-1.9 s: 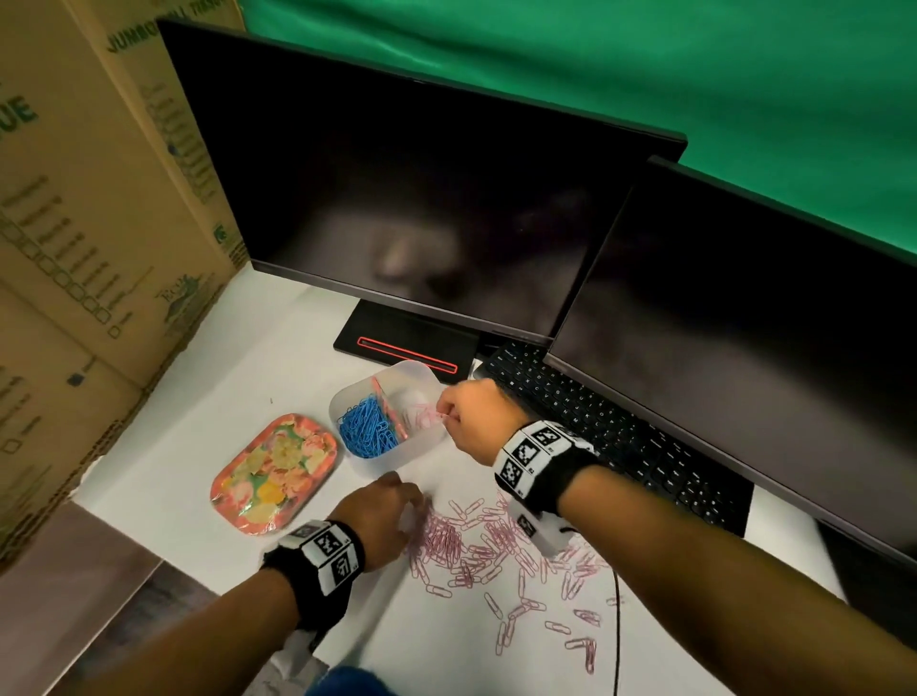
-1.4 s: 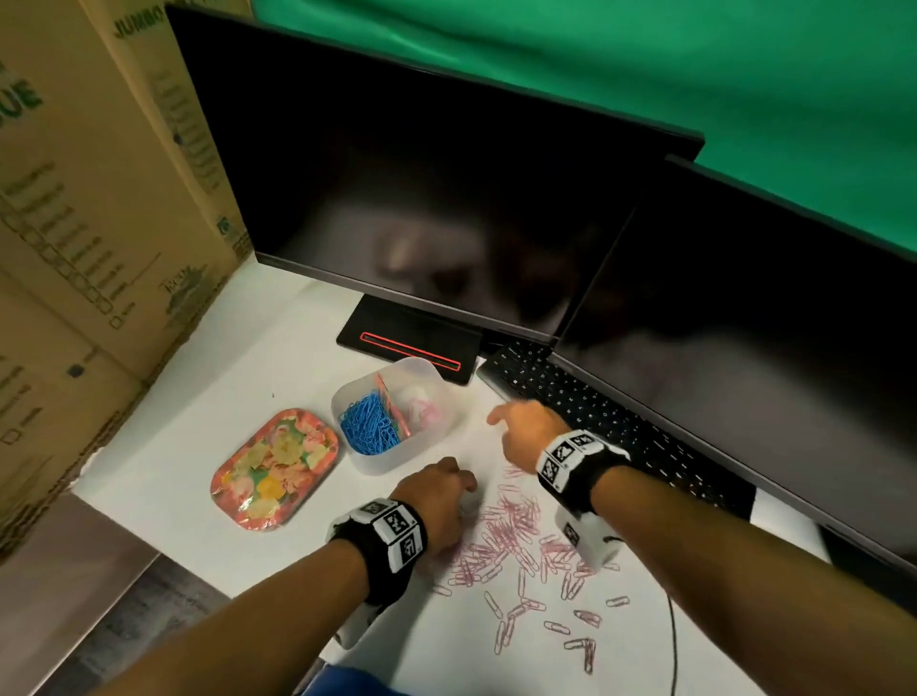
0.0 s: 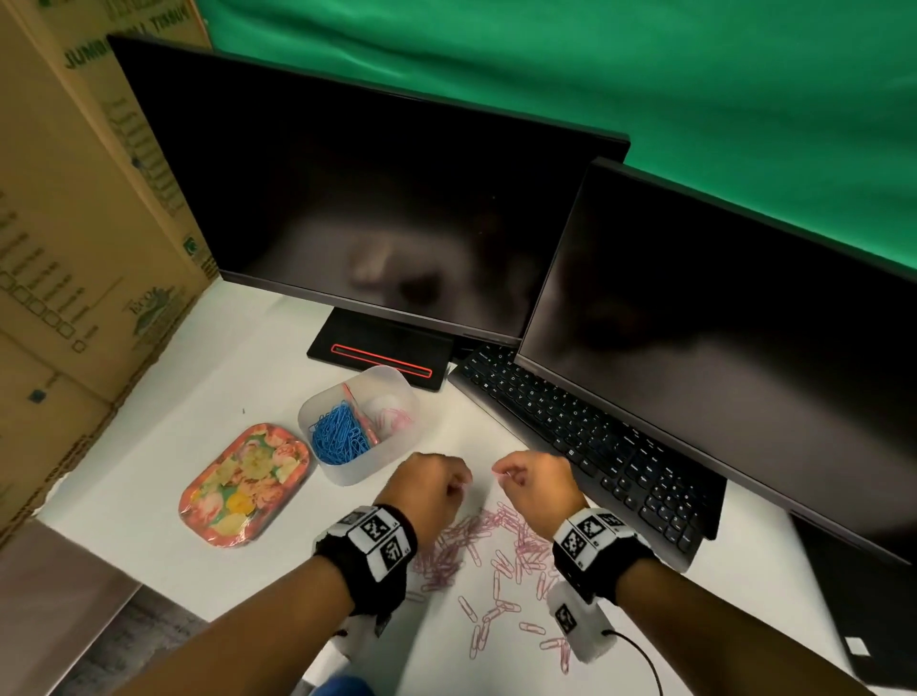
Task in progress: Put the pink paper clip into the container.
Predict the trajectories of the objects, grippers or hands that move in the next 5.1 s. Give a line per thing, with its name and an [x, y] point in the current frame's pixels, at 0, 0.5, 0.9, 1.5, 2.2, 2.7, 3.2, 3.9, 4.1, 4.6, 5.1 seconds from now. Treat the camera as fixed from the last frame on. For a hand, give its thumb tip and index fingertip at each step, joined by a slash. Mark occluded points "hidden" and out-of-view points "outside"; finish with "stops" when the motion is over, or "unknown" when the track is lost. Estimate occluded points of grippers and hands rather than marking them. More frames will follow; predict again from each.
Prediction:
bunch of pink paper clips: [487, 552] [487, 552] [487, 552] [500, 554] [524, 578] [521, 562] [523, 556] [434, 561] [434, 561] [434, 561] [453, 561]
left hand: [457, 483]/[470, 475] [407, 408]/[390, 377] [368, 454]/[383, 449] [447, 570]/[445, 500] [508, 602]/[527, 516] [504, 557]/[521, 529] [476, 538]/[480, 524] [420, 422]/[422, 409] [386, 399]/[389, 386] [371, 415]/[376, 407] [392, 536]/[399, 496]
right hand: [503, 477]/[491, 471] [430, 408]/[414, 404] [396, 398]/[376, 392] [556, 580]/[572, 561] [552, 652]/[586, 572] [530, 558]/[518, 542] [543, 548]/[534, 541] [465, 439]/[461, 433] [439, 405]/[431, 400] [396, 391]/[387, 382] [530, 531]/[498, 485]

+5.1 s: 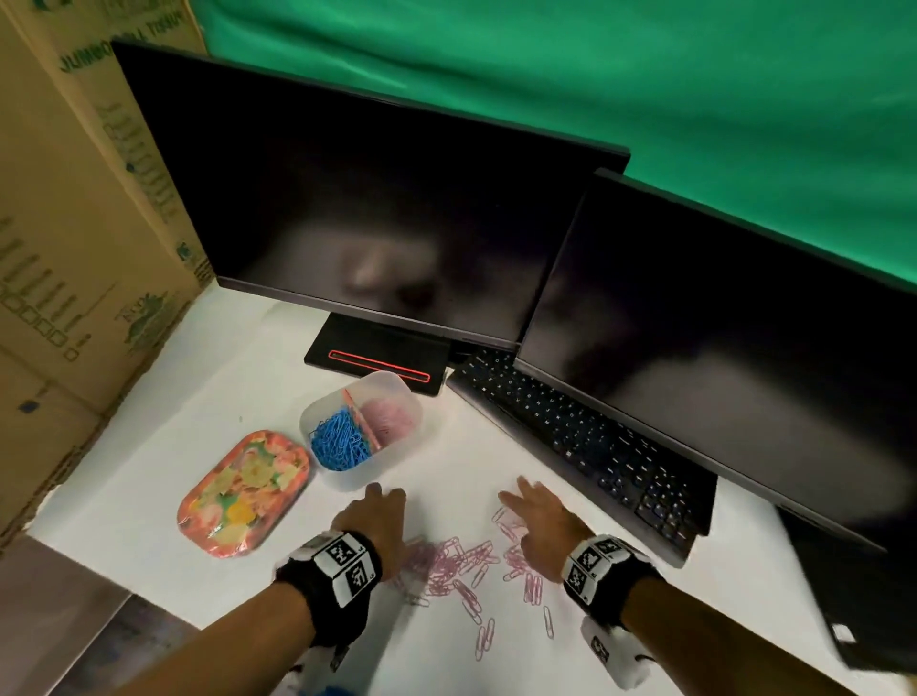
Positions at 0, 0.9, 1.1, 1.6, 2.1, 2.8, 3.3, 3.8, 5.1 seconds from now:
bunch of pink paper clips: [458, 564] [516, 592] [512, 587] [505, 570] [487, 583] stops
left hand: [396, 541]/[401, 501] [496, 657]/[491, 540] [500, 610]/[497, 552] [479, 553]/[488, 546] [440, 443]/[437, 432] [378, 408]/[377, 403] [376, 563]/[385, 539] [451, 592]/[458, 575] [459, 561]/[469, 566]
right hand: [533, 533]/[499, 488] [521, 623]/[534, 547] [523, 591]/[519, 557] [532, 558]/[527, 549] [512, 526]/[510, 526] [411, 403]/[410, 408] [462, 440]/[442, 423] [516, 579]/[479, 542] [506, 563]/[501, 562]

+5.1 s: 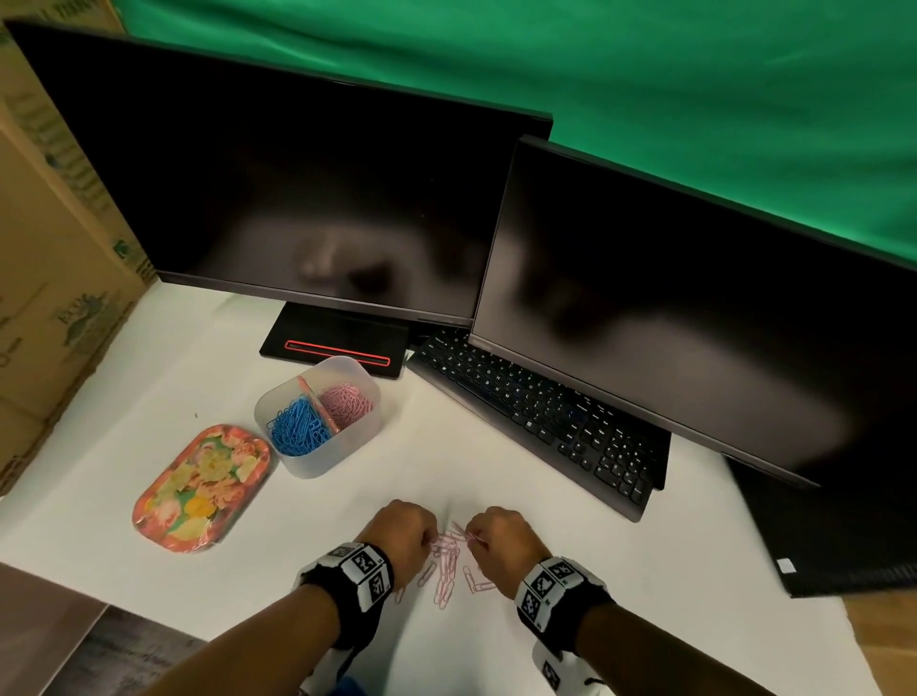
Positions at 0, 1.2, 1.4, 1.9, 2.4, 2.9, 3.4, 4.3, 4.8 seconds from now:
bunch of pink paper clips: [449, 555] [437, 560] [437, 560] [440, 573] [462, 575] [456, 551] [430, 431] [344, 405] [344, 405]
left hand: [424, 534]/[436, 538] [336, 419]/[344, 420] [374, 518]/[377, 504] [416, 564]/[420, 573] [449, 583]/[447, 564] [445, 541]/[446, 543] [389, 505]/[402, 499] [433, 542]/[428, 539] [439, 542]/[437, 532]
right hand: [471, 532]/[467, 532] [346, 386]/[340, 377] [378, 398]/[364, 388] [470, 566]/[423, 549] [453, 611]/[453, 544] [461, 543]/[453, 547] [425, 435]/[429, 442] [457, 533]/[459, 509] [472, 553]/[457, 541]

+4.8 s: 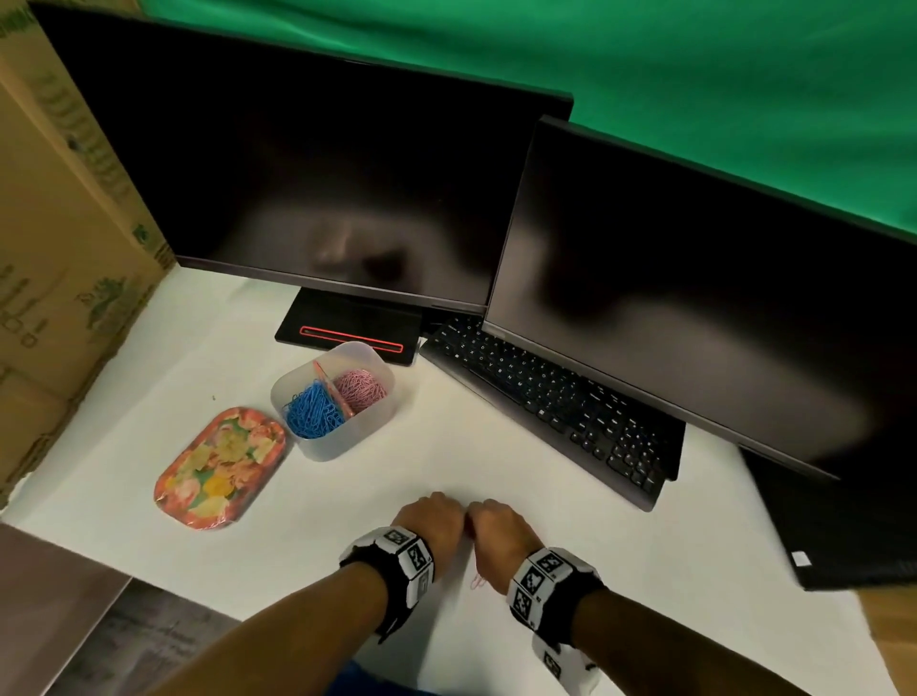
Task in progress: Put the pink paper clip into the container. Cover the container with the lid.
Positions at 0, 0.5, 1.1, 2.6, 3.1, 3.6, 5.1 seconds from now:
floral orange lid: [221, 466] [221, 466] [221, 466] [221, 466] [221, 466] hidden [355, 375]
left hand: [451, 526]/[449, 517] [437, 501]/[452, 487] [471, 494]/[464, 505] [437, 483]/[430, 477] [353, 360]/[359, 360] [331, 330]/[342, 342] [350, 432]/[335, 347]
right hand: [484, 538]/[469, 526] [504, 507]/[487, 509] [517, 504]/[515, 504] [480, 545]/[459, 531] [400, 377]/[389, 379] [372, 351]/[370, 350] [375, 368]/[371, 359]

